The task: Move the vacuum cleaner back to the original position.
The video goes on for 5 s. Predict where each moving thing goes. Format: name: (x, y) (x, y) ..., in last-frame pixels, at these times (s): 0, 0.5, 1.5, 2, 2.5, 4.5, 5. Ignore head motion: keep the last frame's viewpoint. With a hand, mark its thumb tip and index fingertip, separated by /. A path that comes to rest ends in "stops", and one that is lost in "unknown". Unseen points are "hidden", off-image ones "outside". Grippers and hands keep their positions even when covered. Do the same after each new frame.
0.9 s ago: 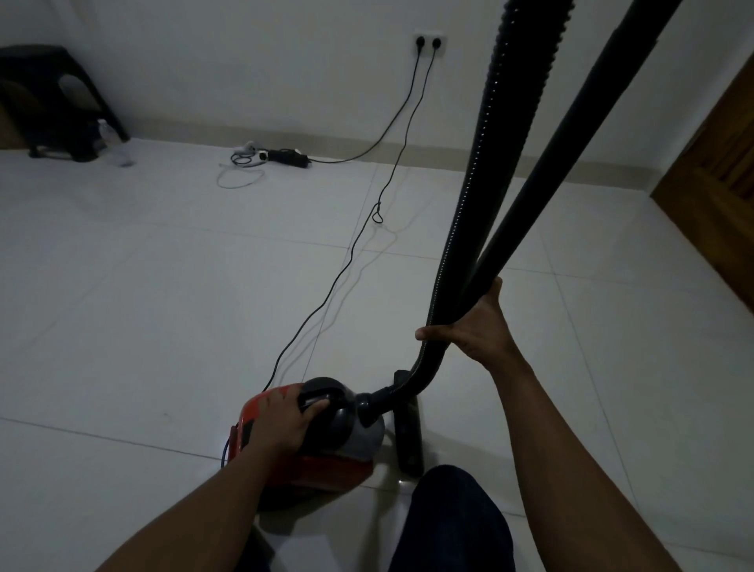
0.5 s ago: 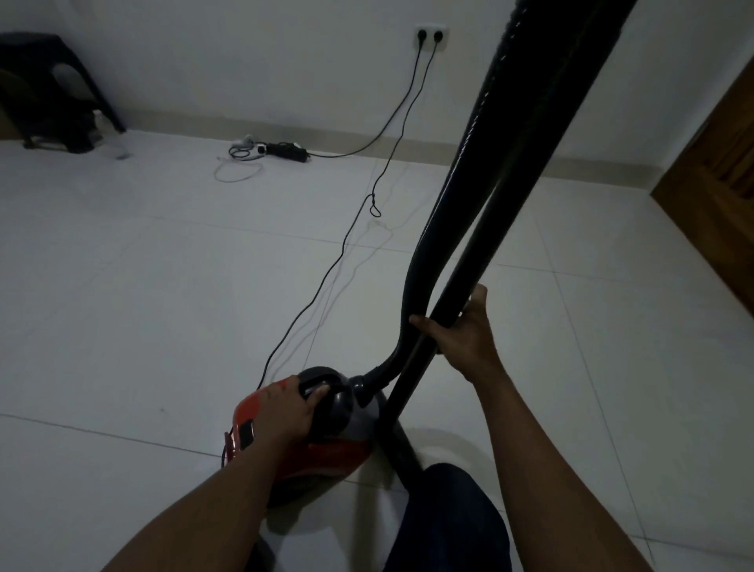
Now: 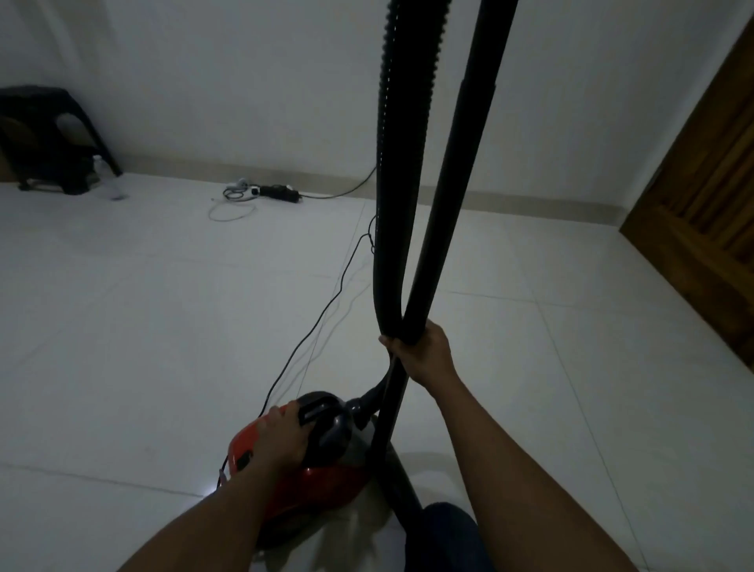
red and black vacuum cleaner body: (304, 460) (301, 458) (449, 100) outside (544, 9) hidden hidden
black vacuum hose and wand: (412, 277) (387, 304) outside outside outside (655, 141) (654, 151)
left hand: (311, 420)/(298, 411) (299, 427)/(294, 410) (426, 57)/(430, 81) outside outside/(542, 0) unknown
right hand: (381, 339)/(398, 333) (366, 336)/(383, 324) outside outside outside (644, 141)/(648, 146) (647, 153)/(651, 155)

